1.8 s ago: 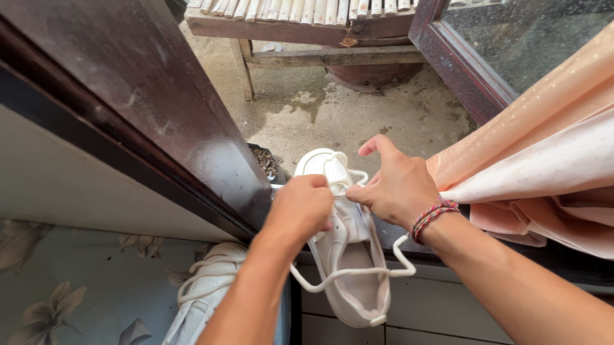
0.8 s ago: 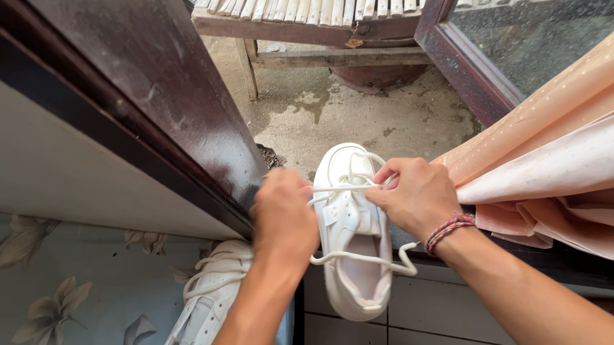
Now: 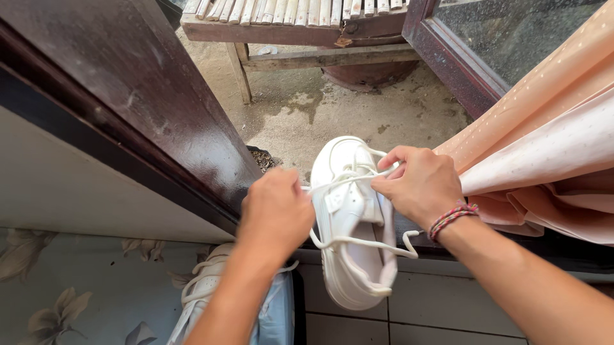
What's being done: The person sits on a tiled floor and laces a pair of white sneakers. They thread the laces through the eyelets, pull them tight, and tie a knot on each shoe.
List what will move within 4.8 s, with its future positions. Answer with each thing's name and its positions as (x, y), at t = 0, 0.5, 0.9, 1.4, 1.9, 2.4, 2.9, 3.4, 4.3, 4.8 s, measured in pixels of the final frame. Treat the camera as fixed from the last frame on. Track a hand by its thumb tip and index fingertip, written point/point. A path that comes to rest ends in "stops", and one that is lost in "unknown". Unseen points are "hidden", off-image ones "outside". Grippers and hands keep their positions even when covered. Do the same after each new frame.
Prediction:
white shoelace: (347, 178) (369, 175) (353, 184) (369, 177) (353, 185) (350, 188) (345, 183) (344, 193) (333, 190) (335, 187)
left hand: (306, 192)/(294, 199) (360, 187)/(361, 183) (326, 211)/(330, 208) (361, 197)/(357, 186) (335, 210)/(334, 212) (335, 228)/(327, 234) (347, 197)/(330, 220) (333, 199)/(329, 216) (311, 193)/(311, 206) (307, 140)/(306, 123)
right hand: (371, 182)/(384, 171) (365, 184)/(388, 163) (367, 186)/(376, 177) (365, 185)/(376, 171) (367, 185)/(377, 186) (369, 181)/(373, 182) (355, 195)/(369, 184) (366, 188)/(370, 188) (346, 208)/(345, 180) (348, 163)/(337, 173)

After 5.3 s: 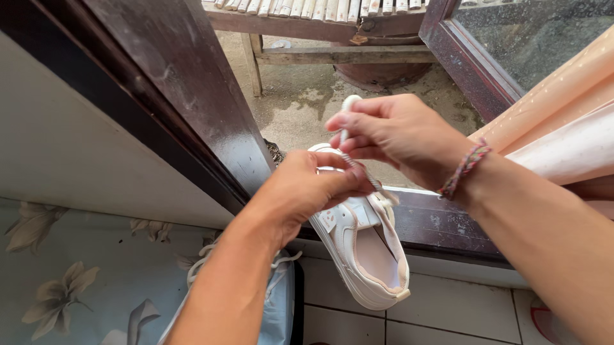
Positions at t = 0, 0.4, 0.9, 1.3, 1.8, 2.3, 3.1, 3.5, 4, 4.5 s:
white shoelace: (353, 163) (330, 165) (338, 180) (319, 182) (312, 187) (318, 176) (315, 186) (341, 185) (325, 183) (347, 187)
left hand: (355, 171)/(358, 174) (300, 146)/(316, 150) (322, 172)/(322, 171) (307, 167)/(306, 170) (322, 198)/(317, 190) (325, 191)/(325, 185) (331, 196)/(331, 193) (338, 193)/(323, 206) (349, 198)/(323, 194) (339, 191)/(314, 182)
right hand: (345, 115)/(335, 129) (346, 175)/(351, 188) (346, 154)/(345, 168) (334, 203)/(344, 201) (331, 204)/(339, 193) (335, 204)/(335, 198) (345, 197)/(343, 192) (363, 172)/(364, 175) (346, 193)/(348, 191) (373, 192)/(369, 195)

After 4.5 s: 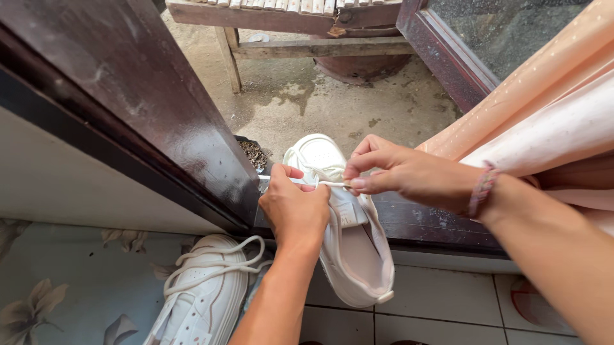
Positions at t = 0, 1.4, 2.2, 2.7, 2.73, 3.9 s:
white shoelace: (330, 182) (334, 185) (357, 190) (335, 176) (333, 176) (342, 180)
left hand: (323, 187)/(297, 178) (335, 177)/(320, 193) (330, 183)/(318, 190) (329, 181)/(316, 186) (329, 181)/(316, 187) (333, 181)/(317, 174)
right hand: (356, 187)/(353, 190) (327, 170)/(349, 172) (383, 155)/(386, 175) (340, 187)/(347, 184) (341, 190)/(347, 184) (352, 185)/(369, 180)

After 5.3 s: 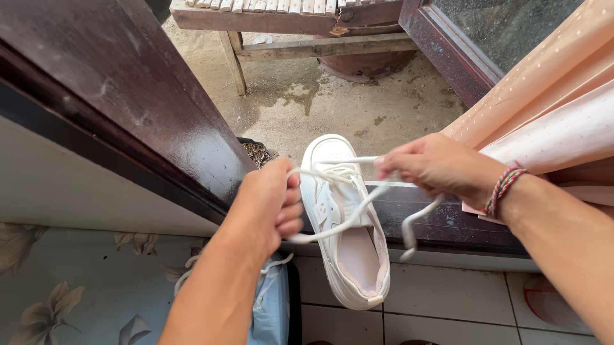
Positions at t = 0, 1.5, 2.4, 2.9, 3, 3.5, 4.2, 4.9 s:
white shoelace: (343, 176) (364, 135) (369, 136) (365, 169) (365, 168) (364, 166) (352, 169) (340, 178)
left hand: (292, 166)/(295, 183) (384, 162)/(393, 180) (364, 140)/(379, 146) (346, 194)/(345, 187) (349, 194)/(347, 189) (356, 190)/(351, 187) (335, 179)/(330, 180) (333, 214)/(319, 216)
right hand: (383, 162)/(388, 181) (396, 95)/(380, 107) (353, 164)/(348, 167) (370, 173)/(369, 173) (370, 174)/(369, 175) (361, 176)/(361, 177) (349, 203)/(368, 171) (356, 182)/(369, 182)

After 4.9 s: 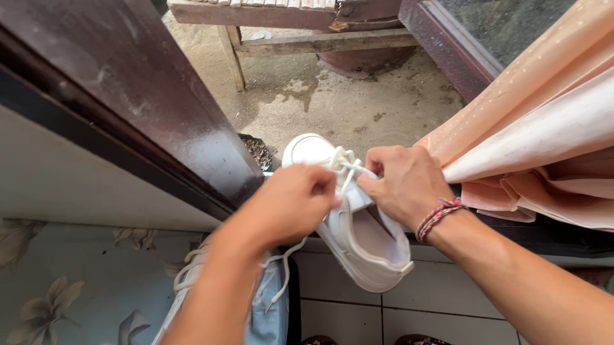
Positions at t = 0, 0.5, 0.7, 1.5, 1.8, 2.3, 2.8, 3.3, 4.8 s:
white shoelace: (343, 171) (354, 153) (353, 154) (342, 176) (342, 169) (341, 174) (343, 176) (323, 197) (312, 167)
left hand: (335, 207)/(321, 208) (348, 174)/(333, 168) (352, 173)/(339, 177) (314, 252)/(296, 259) (336, 190)/(324, 175) (334, 215)/(320, 222) (333, 229)/(326, 231) (314, 163)/(328, 174) (304, 160)/(315, 159)
right hand: (359, 175)/(372, 175) (352, 178)/(372, 176) (354, 175)/(369, 175) (368, 173)/(380, 172) (357, 177)/(369, 174) (363, 177)/(375, 174) (359, 181)/(370, 170) (335, 159)/(325, 171) (325, 168)/(337, 169)

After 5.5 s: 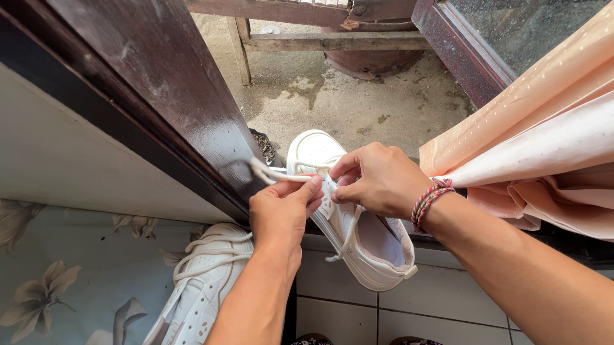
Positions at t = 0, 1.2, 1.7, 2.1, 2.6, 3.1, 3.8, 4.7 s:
white sneaker: (352, 213) (349, 211) (354, 213) (354, 213) (361, 212) (357, 211) (359, 212) (365, 214)
white shoelace: (303, 172) (319, 177) (328, 175) (350, 165) (346, 176) (334, 174) (358, 189) (362, 178)
left hand: (316, 179)/(315, 176) (331, 182)/(328, 182) (341, 183)/(329, 190) (341, 177)/(311, 177) (352, 187)/(313, 182) (344, 181)/(322, 181) (340, 182)/(318, 173) (354, 190)/(351, 185)
right hand: (334, 197)/(338, 179) (343, 191)/(337, 177) (347, 188)/(355, 187) (415, 114)/(428, 108) (368, 147)/(368, 159) (349, 196)/(356, 183) (387, 233)/(424, 245) (372, 167)/(368, 187)

